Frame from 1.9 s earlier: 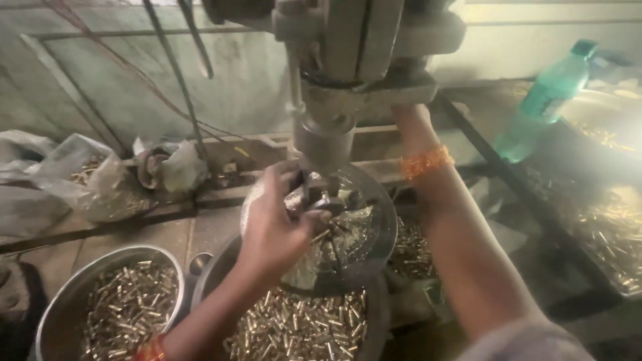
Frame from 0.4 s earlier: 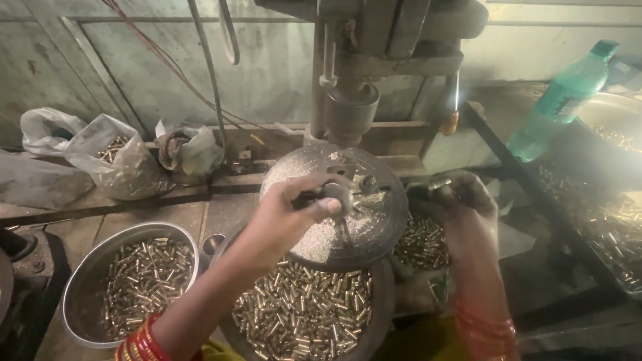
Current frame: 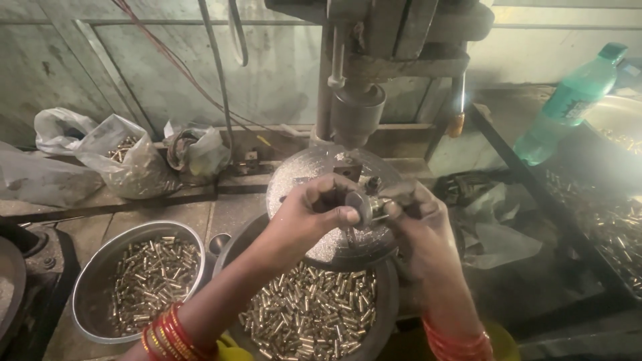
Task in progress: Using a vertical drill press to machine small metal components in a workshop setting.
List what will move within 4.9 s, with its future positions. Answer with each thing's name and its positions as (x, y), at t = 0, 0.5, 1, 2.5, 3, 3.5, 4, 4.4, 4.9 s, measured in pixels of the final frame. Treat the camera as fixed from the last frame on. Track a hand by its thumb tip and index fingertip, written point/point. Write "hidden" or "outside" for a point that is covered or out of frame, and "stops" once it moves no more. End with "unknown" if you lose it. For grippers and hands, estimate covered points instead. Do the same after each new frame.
round metal jig disc: (358, 208) (339, 198) (347, 190) (349, 190) (333, 197) (332, 191) (345, 189) (349, 196) (345, 183)
left hand: (356, 215)/(361, 200) (338, 202)/(339, 193) (337, 199)/(335, 180) (339, 201)/(353, 183) (330, 201)/(347, 190) (328, 201)/(333, 185) (332, 192)/(321, 144) (331, 204)/(322, 158) (346, 191)/(345, 167)
right hand: (389, 205)/(391, 193) (383, 204)/(382, 188) (387, 204)/(380, 194) (390, 235)/(390, 232) (401, 197)/(398, 186) (380, 200)/(376, 178) (407, 182)/(424, 165) (431, 69)/(442, 52) (422, 155)/(424, 150)

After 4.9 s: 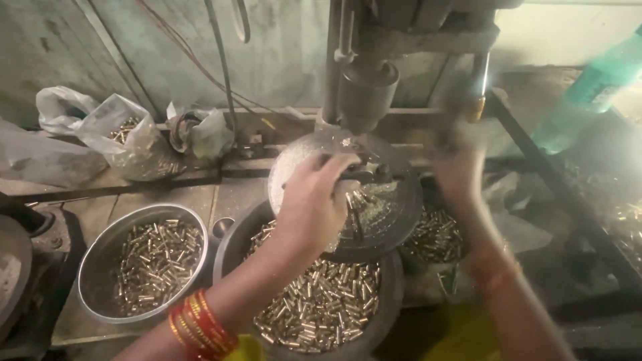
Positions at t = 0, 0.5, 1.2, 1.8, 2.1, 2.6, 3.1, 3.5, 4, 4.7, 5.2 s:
round metal jig disc: (353, 175) (357, 182) (332, 190) (361, 204) (357, 200) (348, 199) (359, 192) (363, 188) (354, 189) (358, 188) (344, 205)
small brass pins: hidden hidden hidden (398, 199) (387, 199) (375, 197) hidden hidden hidden hidden hidden
left hand: (354, 184)/(354, 158) (350, 192)/(359, 169) (337, 198)/(335, 173) (358, 208)/(372, 189) (352, 200)/(362, 203) (348, 201)/(354, 199) (337, 197)/(355, 178) (348, 186)/(354, 164) (347, 191)/(329, 138) (349, 196)/(356, 174) (346, 214)/(357, 198)
right hand: (436, 144)/(438, 139) (403, 236)/(403, 231) (415, 232)/(420, 223) (406, 202)/(410, 192) (399, 200)/(408, 193) (383, 199)/(388, 183) (382, 202)/(379, 192) (386, 204)/(381, 196) (454, 61)/(460, 41) (413, 188)/(406, 189) (405, 226)/(407, 219)

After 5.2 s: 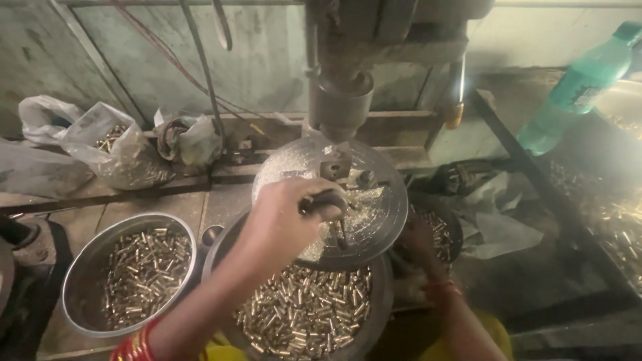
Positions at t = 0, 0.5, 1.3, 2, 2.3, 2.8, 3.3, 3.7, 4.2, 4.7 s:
round metal jig disc: (329, 204) (357, 210) (341, 195) (340, 203) (339, 190) (341, 188) (316, 203) (330, 209) (297, 193) (325, 189)
small brass pins: hidden hidden hidden hidden hidden hidden (424, 199) (352, 206) hidden hidden
left hand: (331, 213)/(342, 196) (358, 219)/(371, 195) (328, 201)/(332, 190) (333, 198)/(311, 154) (335, 191)/(309, 156) (328, 195)/(343, 172) (316, 213)/(330, 192) (329, 217)/(342, 190) (295, 199)/(299, 167) (319, 191)/(327, 180)
right hand: (396, 225)/(398, 219) (418, 192)/(412, 189) (379, 198)/(374, 189) (422, 48)/(429, 38) (428, 52)/(435, 41) (398, 214)/(400, 212) (426, 205)/(427, 198) (362, 195)/(360, 184) (329, 178)/(335, 187) (361, 215)/(357, 188)

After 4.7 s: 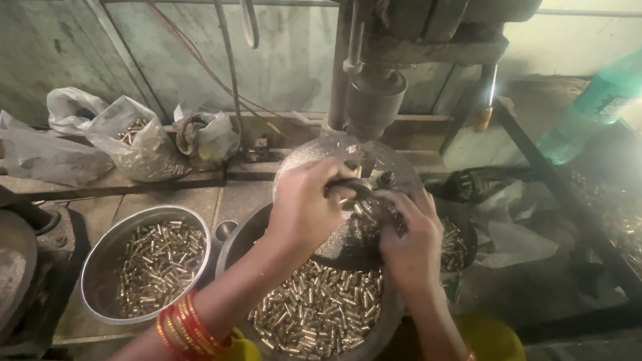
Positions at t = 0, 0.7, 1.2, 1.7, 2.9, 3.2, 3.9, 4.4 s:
round metal jig disc: (350, 190) (361, 196) (361, 182) (370, 183) (375, 205) (366, 197) (359, 184) (357, 181)
small brass pins: hidden hidden hidden hidden (414, 201) (387, 198) hidden hidden
left hand: (344, 191)/(353, 180) (349, 198)/(334, 150) (352, 192)/(361, 167) (369, 194)/(379, 179) (375, 212)/(389, 193) (360, 195)/(371, 203) (344, 193)/(365, 180) (352, 181)/(329, 128)
right hand: (384, 217)/(381, 189) (455, 61)/(459, 45) (430, 176)/(429, 169) (415, 211)/(415, 206) (422, 209)/(428, 196) (406, 204)/(407, 197) (397, 200)/(395, 188) (449, 145)/(482, 136)

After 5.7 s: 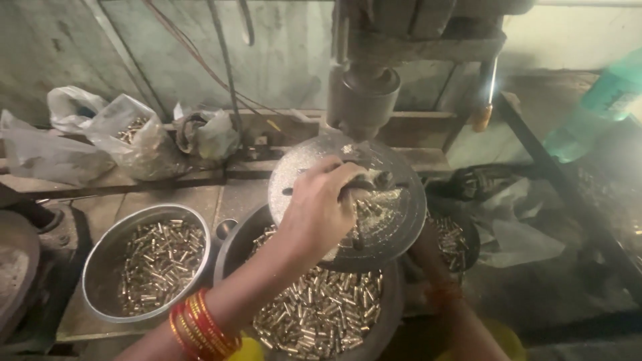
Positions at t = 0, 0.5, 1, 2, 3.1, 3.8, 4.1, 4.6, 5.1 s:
round metal jig disc: (357, 183) (342, 192) (347, 193) (353, 186) (367, 190) (360, 201) (356, 202) (325, 187) (333, 193)
small brass pins: hidden (392, 195) (369, 200) hidden hidden hidden hidden hidden hidden
small brass pins: hidden hidden hidden hidden hidden (399, 196) (374, 203) hidden hidden
left hand: (350, 195)/(366, 179) (339, 195)/(358, 181) (345, 198)/(356, 187) (347, 188)/(328, 134) (365, 201)/(370, 177) (358, 205)/(372, 190) (351, 198)/(369, 197) (327, 198)/(332, 171) (329, 204)/(335, 174)
right hand: (408, 227)/(408, 224) (408, 201)/(410, 187) (385, 197)/(377, 187) (464, 92)/(499, 67) (397, 227)/(399, 222) (421, 201)/(421, 192) (397, 200)/(391, 195) (353, 178)/(364, 196) (354, 195)/(362, 200)

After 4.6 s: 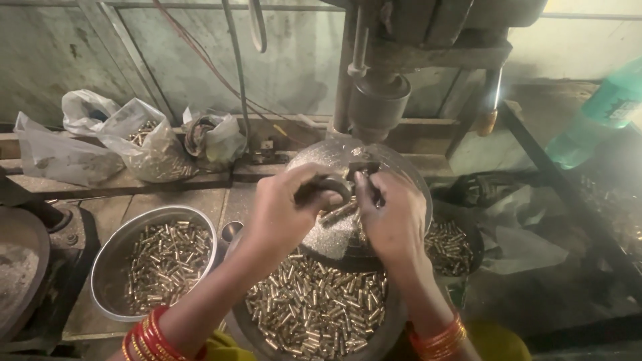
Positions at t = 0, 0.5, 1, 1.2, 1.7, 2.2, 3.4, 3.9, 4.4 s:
round metal jig disc: (332, 189) (339, 194) (365, 191) (365, 190) (371, 197) (374, 195) (356, 208) (365, 195) (367, 199)
left hand: (333, 199)/(339, 173) (336, 204)/(342, 176) (358, 194)/(355, 173) (355, 190)/(338, 135) (370, 198)/(347, 151) (370, 207)/(377, 182) (355, 208)/(369, 198) (351, 206)/(364, 189) (344, 200)/(343, 142)
right hand: (359, 180)/(369, 198) (360, 197)/(367, 202) (399, 209)/(404, 196) (469, 127)/(514, 103) (469, 60)/(482, 47) (419, 216)/(417, 215) (393, 200)/(390, 194) (400, 196)/(396, 180) (458, 68)/(498, 25)

